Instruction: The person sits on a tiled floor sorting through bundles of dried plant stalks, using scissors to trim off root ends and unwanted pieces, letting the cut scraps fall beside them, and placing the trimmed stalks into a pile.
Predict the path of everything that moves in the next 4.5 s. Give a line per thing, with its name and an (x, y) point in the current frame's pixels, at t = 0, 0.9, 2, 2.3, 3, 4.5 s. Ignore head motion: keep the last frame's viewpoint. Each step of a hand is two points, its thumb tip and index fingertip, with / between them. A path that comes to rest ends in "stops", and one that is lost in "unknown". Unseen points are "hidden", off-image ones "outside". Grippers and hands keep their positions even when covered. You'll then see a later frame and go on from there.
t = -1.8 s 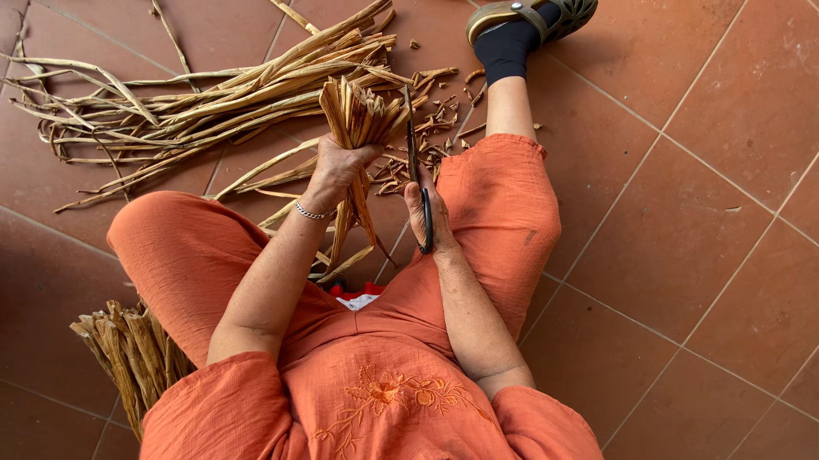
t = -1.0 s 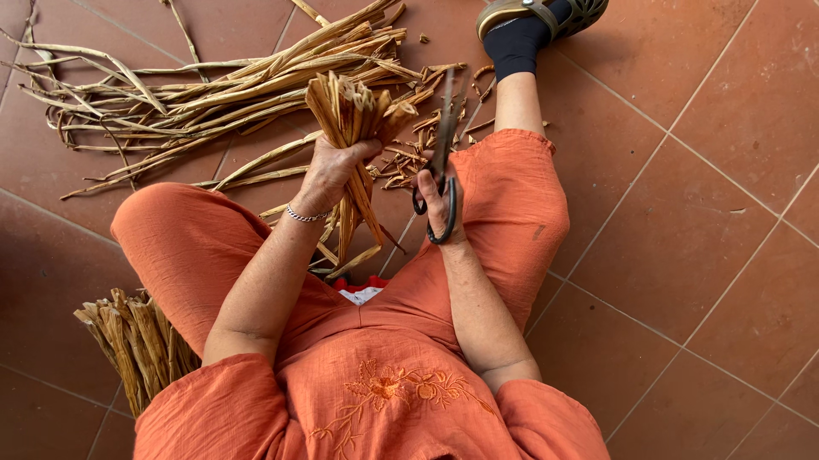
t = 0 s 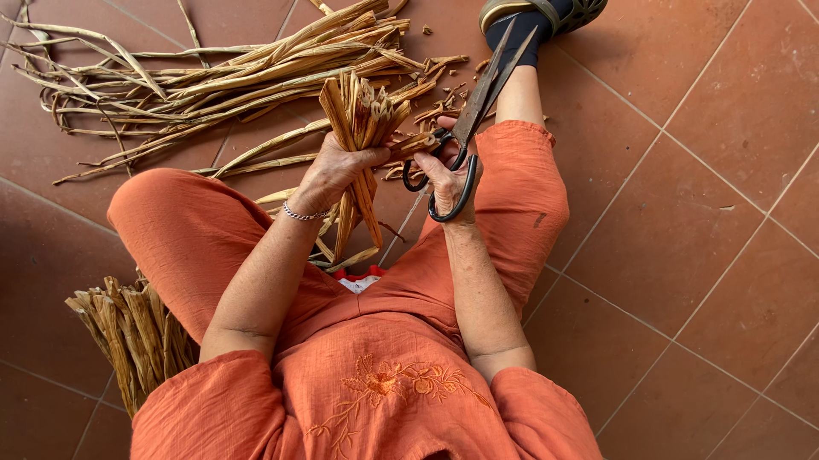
black-handled metal scissors: (463, 130) (472, 138) (411, 162) (414, 166) (478, 152) (443, 151)
thick bundle of dried stalks: (354, 146) (364, 154) (346, 142) (352, 146) (354, 123) (372, 140)
left hand: (385, 153)/(386, 137) (397, 160)/(395, 148) (378, 135)/(376, 128) (381, 142)/(382, 135) (377, 108)/(375, 110) (403, 139)/(403, 124)
right hand: (420, 154)/(441, 122) (422, 159)/(452, 130) (404, 175)/(403, 160) (409, 174)/(405, 172) (485, 158)/(455, 152) (443, 162)/(431, 156)

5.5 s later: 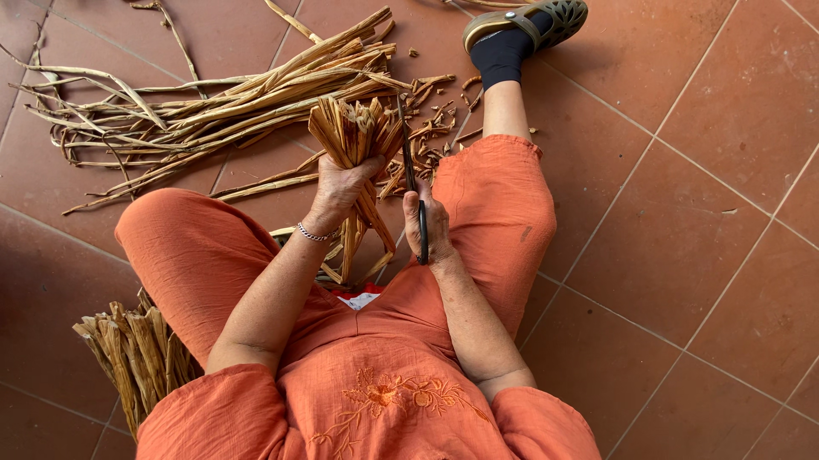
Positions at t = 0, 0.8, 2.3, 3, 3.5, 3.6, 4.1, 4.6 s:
black-handled metal scissors: (412, 180) (405, 180) (564, 135) (573, 196) (540, 211) (524, 205) (505, 174) (479, 166)
thick bundle of dried stalks: (352, 166) (344, 166) (380, 161) (343, 149) (305, 172) (288, 160) (197, 86) (345, 77)
left hand: (380, 159)/(378, 148) (371, 157)/(370, 148) (402, 272)/(415, 241) (285, 122)/(308, 103) (233, 115)/(249, 81) (231, 102)/(241, 69) (135, 12)/outside (344, 121)/(329, 98)
right hand: (412, 192)/(410, 181) (407, 194)/(402, 188) (491, 141)/(518, 123) (511, 202)/(550, 161) (478, 254)/(500, 196) (471, 247)/(492, 193) (484, 192)/(488, 151) (464, 194)/(482, 138)

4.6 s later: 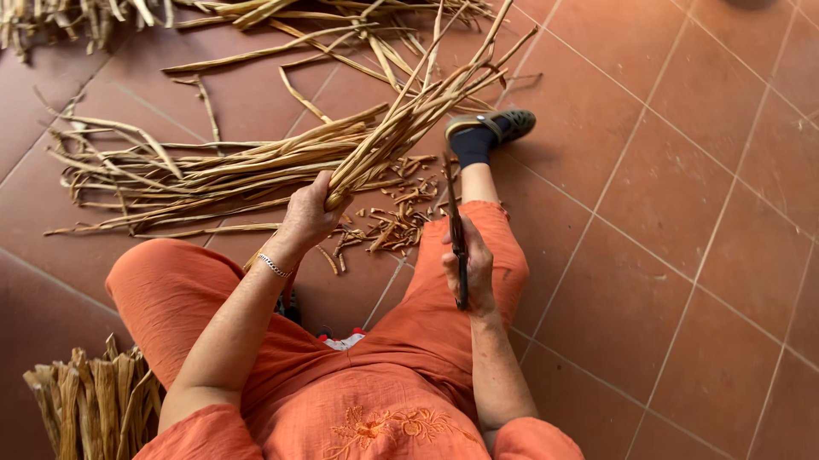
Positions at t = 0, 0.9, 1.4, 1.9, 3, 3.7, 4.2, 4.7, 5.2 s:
black-handled metal scissors: (457, 233) (500, 245) (501, 252) (504, 255) (535, 271) (500, 258) (518, 254) (520, 252) (503, 236)
thick bundle of dried stalks: (356, 166) (381, 199) (379, 209) (378, 214) (358, 214) (366, 227) (362, 226) (350, 226) (337, 238)
left hand: (351, 197)/(342, 180) (361, 226)/(359, 202) (343, 226)/(350, 206) (345, 233)/(351, 215) (341, 233)/(340, 215) (349, 247)/(351, 228) (346, 247)/(347, 226) (348, 253)/(344, 233) (329, 265)/(337, 249)
right hand: (446, 252)/(458, 214) (504, 273)/(481, 238) (510, 278)/(489, 241) (503, 278)/(491, 252) (529, 295)/(514, 256) (487, 278)/(500, 243) (515, 272)/(517, 238) (523, 269)/(498, 253) (532, 245)/(484, 232)

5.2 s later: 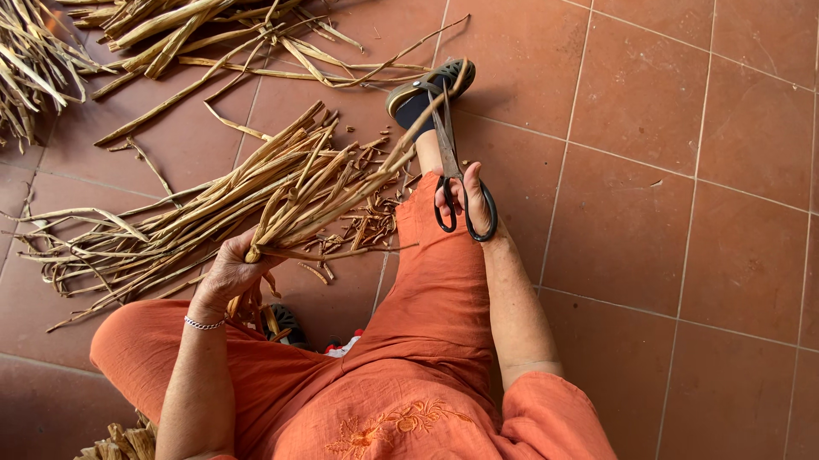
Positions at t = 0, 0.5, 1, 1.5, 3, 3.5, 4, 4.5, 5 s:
black-handled metal scissors: (452, 166) (464, 173) (428, 262) (380, 255) (401, 190) (397, 200) (395, 216) (390, 234) (379, 229)
thick bundle of dried stalks: (282, 224) (270, 222) (234, 225) (243, 228) outside outside outside hidden hidden
left hand: (282, 253)/(286, 236) (282, 249)/(287, 241) (250, 227)/(255, 236) (265, 238)/(266, 235) outside outside outside (215, 195)/(207, 188) (261, 152)/(217, 106)
right hand: (480, 164)/(435, 170) (475, 180)/(443, 175) (449, 271)/(406, 258) (391, 253)/(371, 265) (397, 155)/(386, 189) (384, 168)/(380, 203) (375, 200)/(380, 218) (373, 231)/(383, 247) (368, 235)/(375, 248)

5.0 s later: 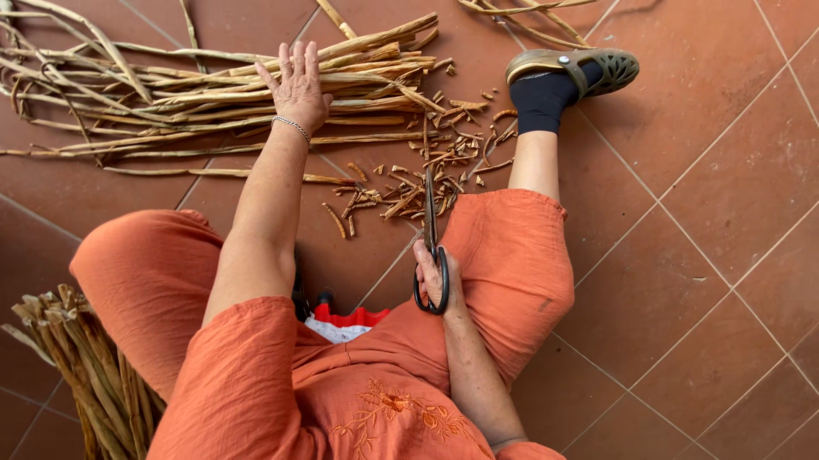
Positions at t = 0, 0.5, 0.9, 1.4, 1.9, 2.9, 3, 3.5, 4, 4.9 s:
black-handled metal scissors: (431, 240) (429, 227) (484, 217) (488, 260) (471, 275) (452, 293) (462, 298) (488, 279) (465, 284) (451, 262)
small bunch of dried stalks: (288, 79) (294, 74) (362, 156) (378, 230) (384, 238) (407, 243) (411, 247) (418, 250) (406, 260) (338, 219)
left hand: (342, 91)/(314, 13) (327, 76)/(312, 54) (389, 195)/(379, 169) (385, 274)/(389, 259) (395, 282)/(395, 260) (394, 287)/(400, 271) (391, 289)/(401, 271) (393, 307)/(395, 296) (411, 332)/(420, 274) (369, 261)/(371, 260)
right hand: (420, 246)/(417, 254) (416, 243)/(413, 245) (454, 226)/(455, 204) (447, 265)/(468, 242) (423, 284)/(440, 264) (416, 293)/(427, 266) (432, 290)/(441, 263) (437, 287)/(453, 266) (411, 304)/(429, 270) (452, 292)/(439, 245)

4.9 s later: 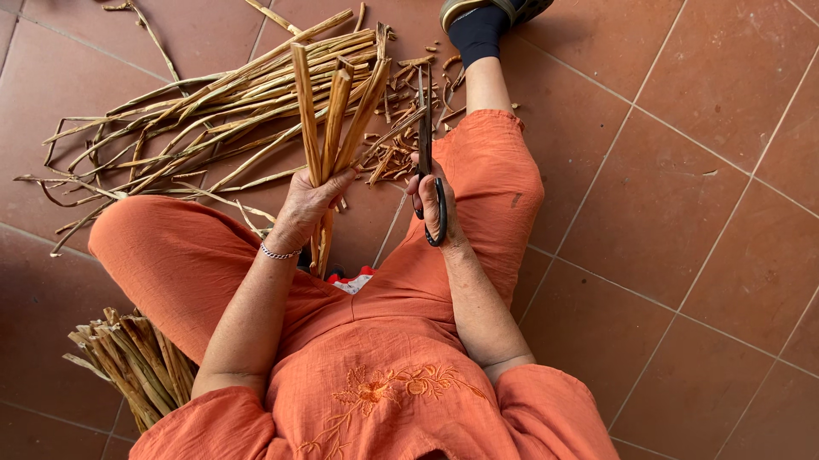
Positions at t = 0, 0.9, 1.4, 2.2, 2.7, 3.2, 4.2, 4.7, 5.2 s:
black-handled metal scissors: (426, 160) (431, 159) (423, 161) (426, 161) (436, 164) (408, 168) (418, 166) (418, 162) (424, 160)
small bunch of dried stalks: (326, 166) (328, 159) (336, 169) (325, 169) (321, 165) (334, 164) (348, 165) (344, 164) (354, 167)
left hand: (350, 173)/(353, 175) (345, 165)/(347, 166) (350, 171)/(353, 181) (345, 171)/(344, 181) (339, 168)/(339, 175) (346, 166)/(349, 168) (352, 164)/(356, 160) (354, 167)/(351, 156) (367, 174)/(363, 167)
right hand: (429, 179)/(415, 155) (433, 183)/(416, 159) (430, 183)/(420, 155) (437, 181)/(412, 169) (446, 177)/(419, 180) (416, 188)/(403, 169) (423, 187)/(408, 164) (420, 185)/(417, 157) (424, 180)/(416, 168)

